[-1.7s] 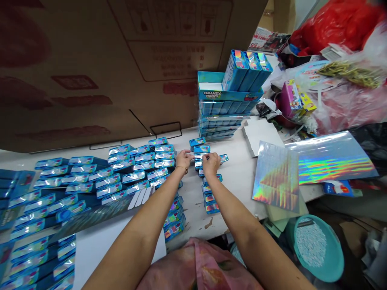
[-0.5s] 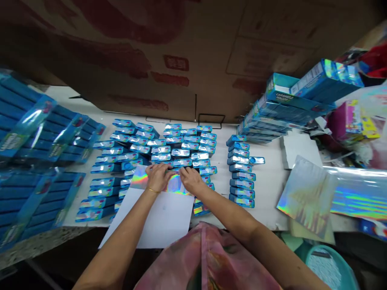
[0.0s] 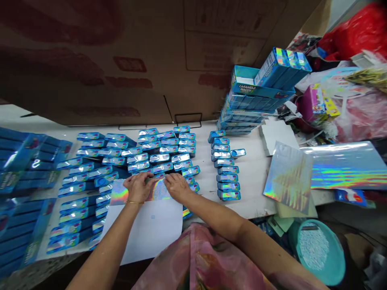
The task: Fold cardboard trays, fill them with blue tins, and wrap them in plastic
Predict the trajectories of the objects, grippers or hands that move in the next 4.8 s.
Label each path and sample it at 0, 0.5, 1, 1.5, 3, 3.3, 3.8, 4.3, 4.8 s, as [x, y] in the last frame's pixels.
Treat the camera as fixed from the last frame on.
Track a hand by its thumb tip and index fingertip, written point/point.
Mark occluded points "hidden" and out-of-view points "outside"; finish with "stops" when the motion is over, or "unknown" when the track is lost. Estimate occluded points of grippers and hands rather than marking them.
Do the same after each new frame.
white-backed holographic sticker sheet: [147, 217] [150, 217] [151, 218] [153, 219] [144, 199] [144, 199] [147, 213] [151, 211] [161, 217]
small holographic sticker: hidden hidden hidden [166, 184] [219, 140] [221, 139] hidden hidden hidden
left hand: [157, 176]/[154, 176] [158, 176]/[156, 180] [159, 177]/[157, 180] [159, 179]/[157, 180] [214, 139]/[210, 137] [216, 139]/[214, 138] [147, 183]/[148, 173] [151, 173]/[149, 176] [159, 169]/[156, 173]
right hand: [166, 184]/[163, 181] [169, 184]/[163, 179] [170, 185]/[164, 178] [170, 185]/[168, 185] [227, 140]/[225, 142] [229, 143]/[225, 140] [182, 166]/[175, 165] [159, 176]/[151, 171] [166, 175]/[158, 170]

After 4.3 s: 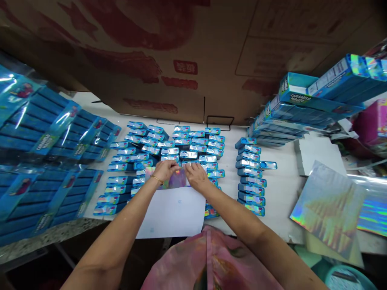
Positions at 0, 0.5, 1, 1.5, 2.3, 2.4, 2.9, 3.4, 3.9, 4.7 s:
white-backed holographic sticker sheet: [172, 203] [178, 211] [176, 201] [158, 196] [158, 196] [158, 196] [158, 196] [158, 196] [173, 202] [185, 197]
blue tin: [268, 165] [268, 165] [268, 165] [268, 165] [268, 165] [268, 165] [262, 165] [278, 183] [284, 184] [284, 184]
small holographic sticker: hidden hidden [211, 162] [242, 145] [246, 140] [246, 140] [251, 140] [251, 140] hidden hidden
left hand: [181, 168]/[178, 170] [189, 166]/[185, 169] [203, 158]/[202, 160] [239, 143]/[235, 144] [242, 141]/[241, 141] [241, 141]/[240, 141] [258, 145]/[252, 143] [157, 169]/[153, 162] [167, 176]/[168, 172] [210, 167]/[211, 164]
right hand: [187, 172]/[181, 166] [193, 173]/[187, 167] [221, 163]/[218, 164] [251, 147]/[249, 149] [254, 139]/[252, 139] [255, 139]/[252, 138] [272, 168]/[267, 156] [299, 195]/[291, 182] [195, 178]/[188, 173] [234, 184]/[231, 184]

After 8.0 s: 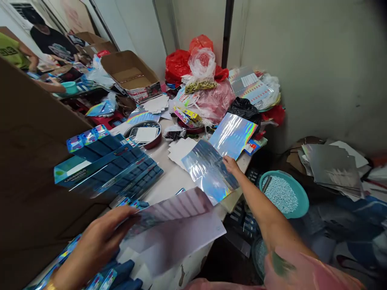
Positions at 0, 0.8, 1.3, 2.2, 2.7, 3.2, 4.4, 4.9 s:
white-backed holographic sticker sheet: hidden [205, 205] [234, 131] stops
stack of white cardboard blanks: hidden hidden hidden hidden hidden [184, 154] [186, 223] [186, 223]

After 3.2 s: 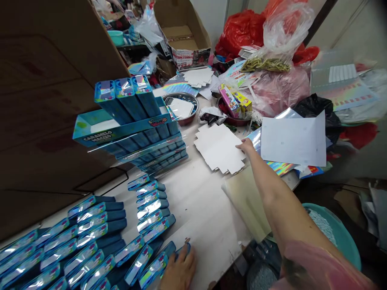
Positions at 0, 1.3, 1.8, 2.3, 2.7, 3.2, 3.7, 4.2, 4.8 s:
stack of white cardboard blanks: [219, 147] [204, 234] [204, 234] [204, 234] [204, 234] [196, 268] outside stops
white and teal cardboard tray blank: hidden hidden hidden hidden hidden hidden [211, 236] [212, 248] [211, 284]
left hand: [192, 272]/[199, 256] outside/[204, 277] outside/[205, 279] outside/[203, 282] [177, 275]/[170, 254] [171, 278]/[162, 259] outside/[178, 273] outside outside

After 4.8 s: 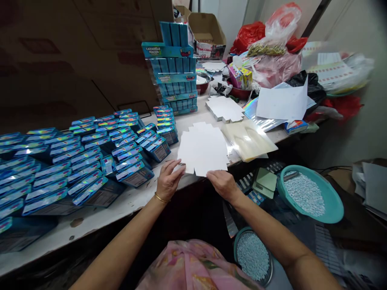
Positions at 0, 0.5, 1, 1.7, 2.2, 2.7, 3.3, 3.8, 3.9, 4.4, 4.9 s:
white and teal cardboard tray blank: [203, 150] [202, 153] [201, 153] [199, 156] [196, 152] [198, 149] [196, 148] [197, 148] [195, 148] [188, 181] [181, 204]
left hand: [185, 174]/[186, 165] [191, 191]/[196, 177] [189, 171]/[191, 173] [192, 174]/[188, 179] [198, 170]/[197, 173] [198, 170]/[198, 173] [196, 169]/[197, 165] [200, 175]/[200, 174] [198, 177]/[199, 175] [188, 219]/[187, 220] [159, 186]/[166, 176]
right hand: [211, 177]/[205, 176] [216, 177]/[213, 178] [210, 182]/[203, 183] [211, 171]/[209, 172] [202, 174]/[202, 173] [207, 170]/[204, 170] [209, 174]/[201, 159] [208, 175]/[200, 157] [206, 177]/[200, 159] [195, 159]/[198, 156] [190, 180]/[185, 177]

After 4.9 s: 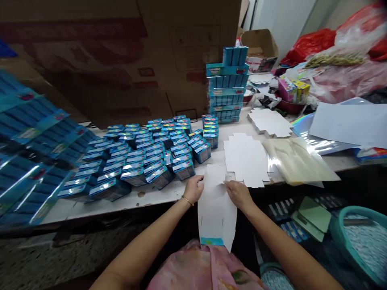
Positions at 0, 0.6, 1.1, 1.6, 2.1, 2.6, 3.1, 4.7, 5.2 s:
white and teal cardboard tray blank: [216, 206] [209, 209] [208, 207] [209, 207] [208, 211] [213, 211] [212, 211] [212, 215] [227, 168]
left hand: [200, 184]/[206, 176] [194, 185]/[203, 174] [198, 179]/[202, 175] [198, 179]/[201, 177] [200, 179]/[203, 177] [210, 180]/[209, 182] [211, 183]/[207, 176] [210, 185]/[207, 177] [223, 189]/[224, 174]
right hand: [228, 186]/[222, 182] [223, 183]/[221, 185] [216, 183]/[214, 181] [216, 183]/[211, 187] [213, 184]/[206, 182] [221, 184]/[218, 183] [218, 181]/[217, 182] [214, 183]/[211, 179] [248, 176]/[252, 176]

